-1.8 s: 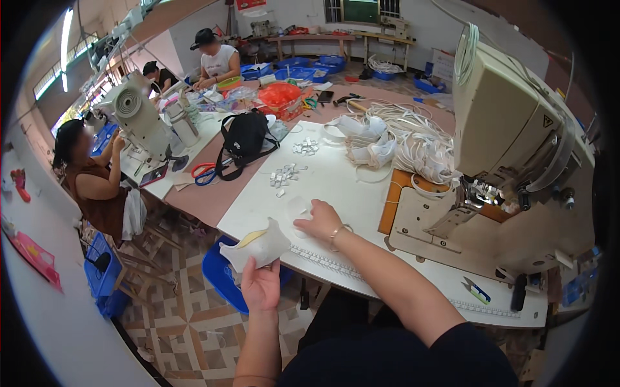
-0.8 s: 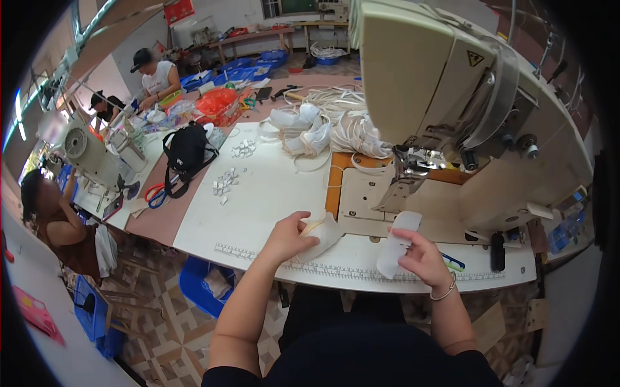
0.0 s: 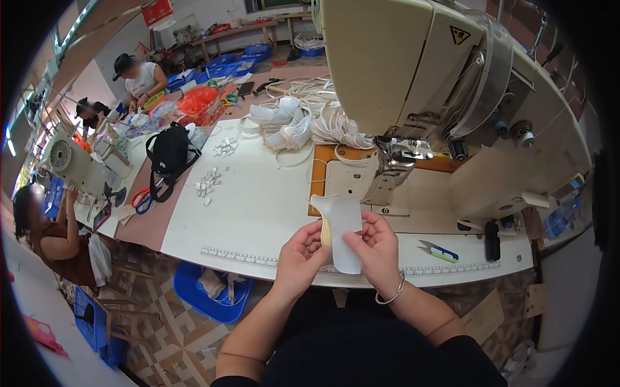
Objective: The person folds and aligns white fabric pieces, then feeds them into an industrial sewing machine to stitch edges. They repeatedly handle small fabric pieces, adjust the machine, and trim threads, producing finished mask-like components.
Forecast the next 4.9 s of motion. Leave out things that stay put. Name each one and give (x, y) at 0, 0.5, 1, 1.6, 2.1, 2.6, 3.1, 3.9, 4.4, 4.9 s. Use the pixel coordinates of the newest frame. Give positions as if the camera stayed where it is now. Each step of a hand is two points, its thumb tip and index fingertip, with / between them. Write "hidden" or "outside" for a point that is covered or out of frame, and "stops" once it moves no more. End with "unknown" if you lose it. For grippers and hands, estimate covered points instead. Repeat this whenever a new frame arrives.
white and beige curved fabric piece: (328, 226) (326, 227) (325, 228) (324, 228) (323, 226) (316, 228) (313, 229) (321, 237) (323, 236) (323, 228)
thin translucent white strip: (346, 233) (345, 234) (344, 234) (344, 234) (342, 235) (328, 229) (324, 234) (336, 242) (330, 243) (331, 232)
left hand: (329, 247)/(326, 222) (328, 247)/(324, 224) (326, 247)/(322, 225) (326, 246)/(323, 223) (327, 246)/(322, 226) (318, 232)/(312, 221) (318, 235)/(309, 224) (329, 246)/(322, 232) (321, 234)/(313, 227) (319, 229)/(314, 217)
right hand: (347, 235)/(355, 213) (344, 236)/(352, 215) (343, 237)/(350, 217) (343, 236)/(349, 217) (341, 237)/(347, 218) (339, 237)/(344, 218) (336, 245)/(341, 219) (336, 239)/(335, 221) (332, 234)/(337, 219) (330, 226)/(331, 219)

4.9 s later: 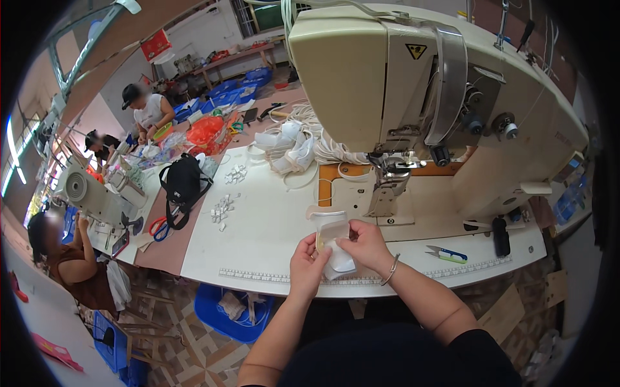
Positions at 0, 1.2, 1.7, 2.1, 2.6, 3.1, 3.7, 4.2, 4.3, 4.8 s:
white and beige curved fabric piece: (331, 243) (342, 237) (342, 259) (360, 228) (328, 250) (328, 240) (318, 229) (320, 250) (325, 247) (337, 251)
thin translucent white strip: (337, 246) (348, 240) (346, 257) (340, 254) (333, 249) (336, 242) (335, 226) (336, 245) (341, 244) hidden
left hand: (328, 245)/(322, 234) (342, 256)/(342, 253) (328, 234)/(326, 235) (325, 242)/(319, 231) (341, 273)/(318, 250) (316, 252)/(313, 243) (324, 239)/(316, 232) (327, 249)/(327, 232) (330, 246)/(325, 231) (325, 273)/(331, 255)
right hand: (338, 241)/(339, 234) (344, 224)/(344, 216) (351, 239)/(346, 228) (359, 250)/(356, 239) (349, 265)/(339, 257) (340, 258)/(341, 251) (338, 245)/(341, 240) (346, 231)/(334, 233) (352, 231)/(344, 230) (358, 263)/(347, 256)

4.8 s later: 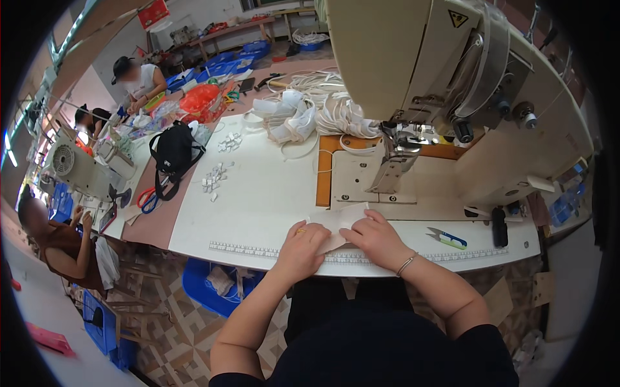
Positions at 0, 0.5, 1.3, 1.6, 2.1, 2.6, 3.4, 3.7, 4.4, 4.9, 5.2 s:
white and beige curved fabric piece: (335, 226) (328, 232) (319, 219) (319, 217) (314, 220) (312, 221) (310, 220) (309, 220) (305, 232) stops
left hand: (322, 250)/(329, 230) (323, 252)/(324, 224) (317, 238)/(315, 228) (312, 233)/(314, 228) (310, 229)/(302, 233) (308, 233)/(297, 233) (306, 231)/(294, 230) (304, 244)/(303, 229) (332, 268)/(316, 240) (333, 269)/(318, 240) (342, 271)/(323, 240)
right hand: (357, 240)/(346, 232) (338, 229)/(339, 228) (328, 218)/(332, 215) (329, 217)/(330, 215) (323, 224)/(329, 220) (319, 227)/(323, 224) (318, 228)/(324, 222) (316, 229)/(321, 221) (316, 236)/(318, 229) (327, 231)/(330, 227) (326, 231)/(330, 226)

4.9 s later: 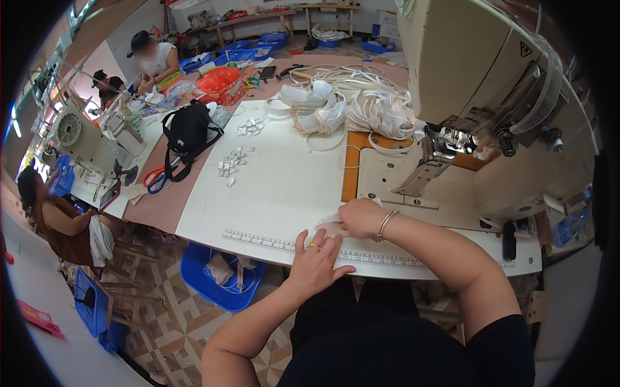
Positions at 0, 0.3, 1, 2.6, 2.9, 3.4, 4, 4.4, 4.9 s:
white and beige curved fabric piece: (332, 225) (331, 226) (336, 226) (343, 222) (350, 222) (356, 221) (363, 220) (359, 219) (367, 220)
left hand: (352, 268)/(340, 237) (361, 271)/(345, 238) (363, 267)/(348, 236) (377, 261)/(361, 233) (378, 260)/(362, 231) (383, 259)/(367, 230) (388, 257)/(372, 229) (387, 258)/(371, 227) (399, 265)/(380, 231)
right hand: (348, 229)/(351, 225) (347, 228)/(351, 224) (357, 229)/(356, 226) (362, 225)/(363, 224) (373, 225)/(373, 219) (378, 229)/(382, 225) (382, 230)/(391, 228) (381, 224)/(388, 220) (390, 227)/(396, 227)

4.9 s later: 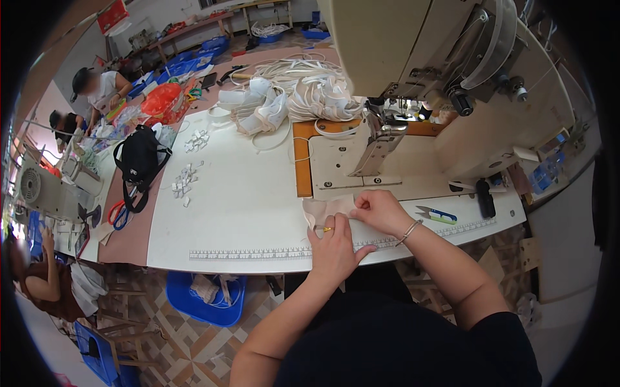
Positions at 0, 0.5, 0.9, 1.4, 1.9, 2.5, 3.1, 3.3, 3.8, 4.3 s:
white and beige curved fabric piece: (329, 209) (336, 208) (336, 208) (335, 207) (333, 217) (338, 218) (329, 210) (330, 218) (325, 225) (319, 229)
left hand: (374, 247)/(345, 218) (376, 245)/(350, 216) (376, 246)/(351, 214) (362, 241)/(351, 217) (332, 251)/(341, 245) (326, 224)/(322, 219) (344, 226)/(339, 222) (329, 240)/(309, 212) (327, 245)/(315, 204) (318, 250)/(305, 206)
right hand: (356, 211)/(362, 210) (362, 210)/(367, 208) (362, 216)/(368, 211) (358, 220)/(364, 206) (350, 218)/(349, 208) (351, 222)/(355, 201) (343, 218)/(339, 196) (344, 221)/(340, 211) (342, 234)/(338, 231) (330, 235)/(330, 226)

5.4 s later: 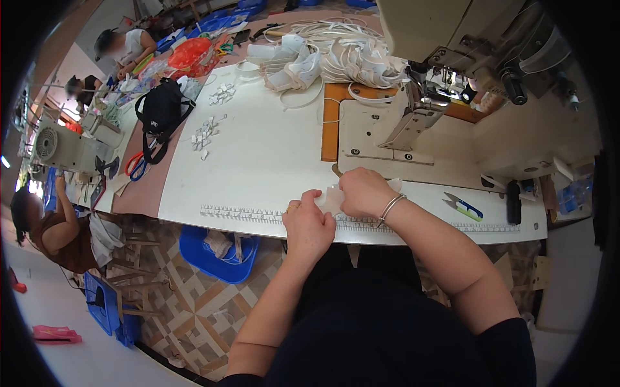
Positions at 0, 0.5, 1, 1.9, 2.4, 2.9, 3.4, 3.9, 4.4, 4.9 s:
white and beige curved fabric piece: (334, 199) (343, 201) (370, 189) (354, 165) (337, 171) (335, 182) (339, 161) (351, 165) (358, 165) (351, 163)
thin translucent white strip: hidden hidden hidden (358, 169) (342, 174) (339, 185) (343, 163) (354, 167) (362, 168) (355, 164)
left hand: (326, 215)/(317, 197) (356, 246)/(341, 211) (371, 240)/(361, 209) (355, 202)/(350, 197) (338, 184)/(339, 171) (313, 165)/(319, 164) (328, 165)/(333, 150) (356, 189)/(350, 171) (372, 199)/(364, 186) (349, 198)/(345, 201)
right hand: (353, 201)/(353, 195) (358, 200)/(355, 193) (400, 171)/(398, 159) (361, 188)/(348, 181) (346, 198)/(345, 195) (333, 212)/(352, 209) (348, 180)/(351, 183) (361, 169)/(355, 176) (358, 132)/(357, 146) (358, 154)/(343, 155)

